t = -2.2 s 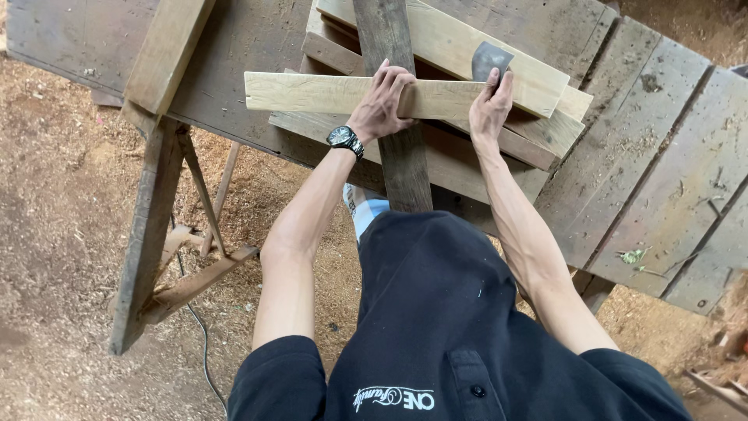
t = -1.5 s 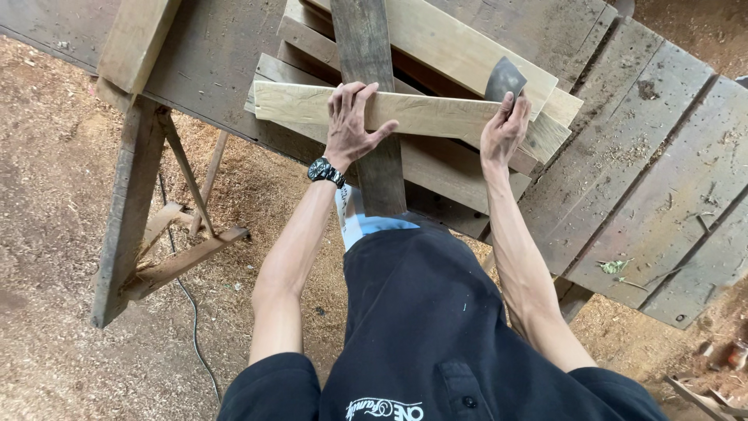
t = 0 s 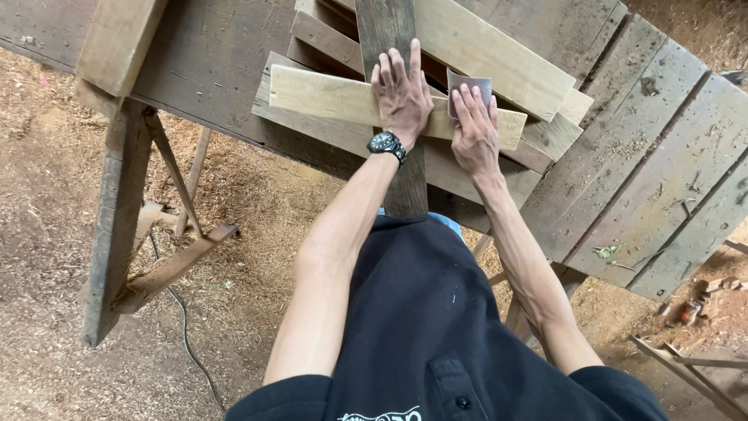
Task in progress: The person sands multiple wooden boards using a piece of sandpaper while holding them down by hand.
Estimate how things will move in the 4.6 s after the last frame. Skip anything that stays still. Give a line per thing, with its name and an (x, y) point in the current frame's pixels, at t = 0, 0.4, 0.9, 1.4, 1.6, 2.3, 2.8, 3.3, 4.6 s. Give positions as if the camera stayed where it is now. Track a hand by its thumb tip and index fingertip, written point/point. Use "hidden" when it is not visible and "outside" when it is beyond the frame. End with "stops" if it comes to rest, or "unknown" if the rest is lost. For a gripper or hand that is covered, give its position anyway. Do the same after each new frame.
piece of sandpaper: (469, 95) (465, 105) (462, 99) (461, 104) (464, 104) (457, 96) (455, 109) (456, 95) (453, 98)
right hand: (463, 120)/(456, 89) (459, 126)/(452, 97) (458, 124)/(451, 96) (460, 117)/(453, 99) (461, 115)/(454, 96) (452, 114)/(448, 94) (449, 131)/(445, 107) (451, 117)/(449, 91) (446, 122)/(442, 96)

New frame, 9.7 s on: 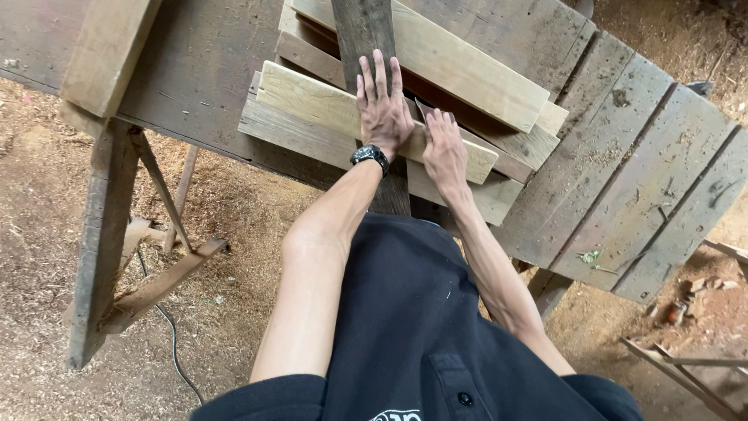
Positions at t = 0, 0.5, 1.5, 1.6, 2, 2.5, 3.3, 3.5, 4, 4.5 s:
piece of sandpaper: (435, 118) (437, 126) (442, 130) (443, 125) (440, 123) (440, 132) (440, 122) (438, 130) (435, 127) (431, 123)
right hand: (432, 138)/(431, 116) (428, 156)/(426, 131) (443, 155)/(439, 130) (441, 146)/(440, 123) (443, 145)/(438, 122) (441, 152)/(437, 131) (441, 137)/(439, 125) (435, 143)/(435, 128) (432, 140)/(429, 128) (432, 135)/(426, 131)

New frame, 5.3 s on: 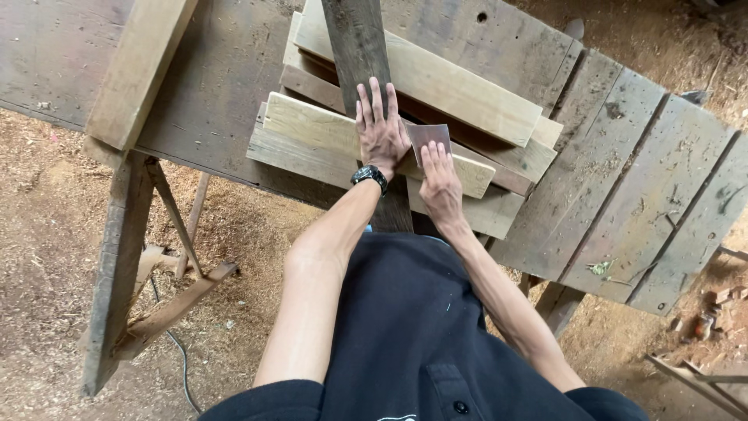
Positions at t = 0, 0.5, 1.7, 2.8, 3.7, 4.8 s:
pale narrow wooden board: (378, 146) (377, 143) (383, 139) (393, 143) (416, 144) (412, 143)
piece of sandpaper: (429, 141) (430, 132) (431, 126) (501, 133) (439, 138) (433, 117)
left hand: (396, 116)/(387, 80) (394, 118)/(385, 82) (390, 109)/(390, 75) (393, 170)/(388, 116) (387, 103)/(385, 72) (377, 107)/(382, 70)
right hand: (431, 170)/(425, 144) (431, 160)/(428, 135) (437, 157)/(430, 132) (504, 156)/(498, 150) (416, 162)/(423, 136) (419, 138)/(415, 115)

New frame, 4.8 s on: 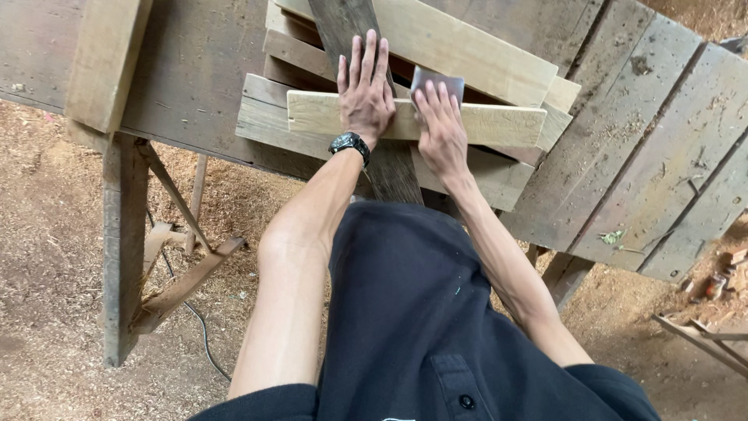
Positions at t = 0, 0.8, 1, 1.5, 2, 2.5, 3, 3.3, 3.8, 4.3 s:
piece of sandpaper: (437, 90) (427, 98) (427, 85) (422, 84) (422, 94) (425, 101) (425, 94) (422, 100) (419, 94) (417, 85)
right hand: (422, 114)/(418, 88) (426, 131)/(415, 103) (421, 113)/(413, 85) (418, 117)/(408, 88) (425, 129)/(414, 101) (425, 130)/(415, 105) (427, 122)/(417, 96) (420, 121)/(414, 100) (417, 122)/(411, 100) (416, 105)/(407, 84)

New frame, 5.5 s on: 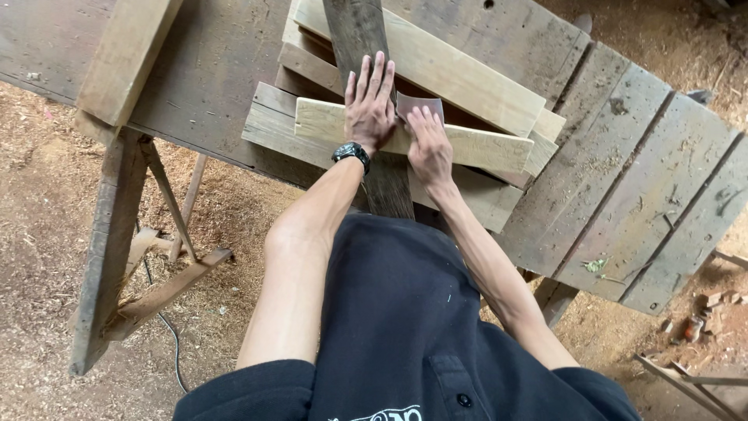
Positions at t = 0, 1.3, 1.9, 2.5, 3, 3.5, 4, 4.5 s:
right hand: (419, 134)/(410, 113) (416, 135)/(412, 122) (415, 134)/(411, 121) (412, 126)/(410, 115) (407, 120)/(409, 111) (412, 131)/(408, 117) (418, 140)/(410, 122) (418, 143)/(411, 127)

